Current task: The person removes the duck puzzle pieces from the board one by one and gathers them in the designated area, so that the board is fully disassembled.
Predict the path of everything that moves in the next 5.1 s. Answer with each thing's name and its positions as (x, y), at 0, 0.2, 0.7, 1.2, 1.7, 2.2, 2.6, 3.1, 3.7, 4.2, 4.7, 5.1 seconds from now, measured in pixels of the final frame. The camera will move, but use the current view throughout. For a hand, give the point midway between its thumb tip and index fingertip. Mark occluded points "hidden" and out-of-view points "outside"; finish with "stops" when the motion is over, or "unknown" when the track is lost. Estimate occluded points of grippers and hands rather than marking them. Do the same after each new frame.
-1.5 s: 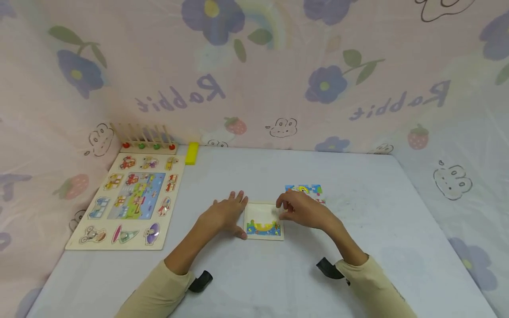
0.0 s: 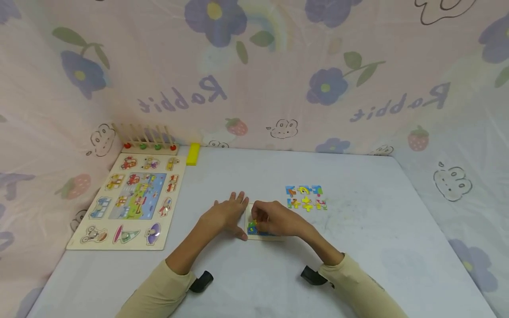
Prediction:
blue and green jigsaw corner piece: (252, 228) (262, 219) (294, 220) stops
yellow and blue jigsaw edge piece: (263, 232) (263, 232) (263, 232) (263, 232) (263, 232) (263, 232) (263, 232) (263, 232) (265, 224) (306, 206) (309, 220) (312, 220)
right hand: (258, 225) (268, 215) (300, 214) (299, 214) (297, 213) (275, 225) (272, 231) (273, 231) (274, 225) (313, 209) (316, 219) (310, 216)

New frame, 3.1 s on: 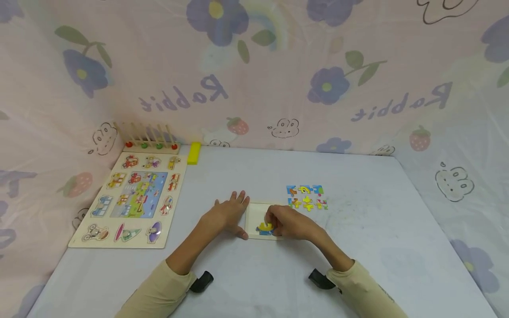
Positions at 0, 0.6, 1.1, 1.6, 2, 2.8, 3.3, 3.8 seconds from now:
yellow and blue jigsaw edge piece: (265, 229) (265, 223) (307, 205) (310, 219) (312, 220) (312, 220) (312, 220) hidden
right hand: (274, 230) (274, 224) (314, 208) (317, 219) (311, 216) (278, 237) (278, 234) (284, 224)

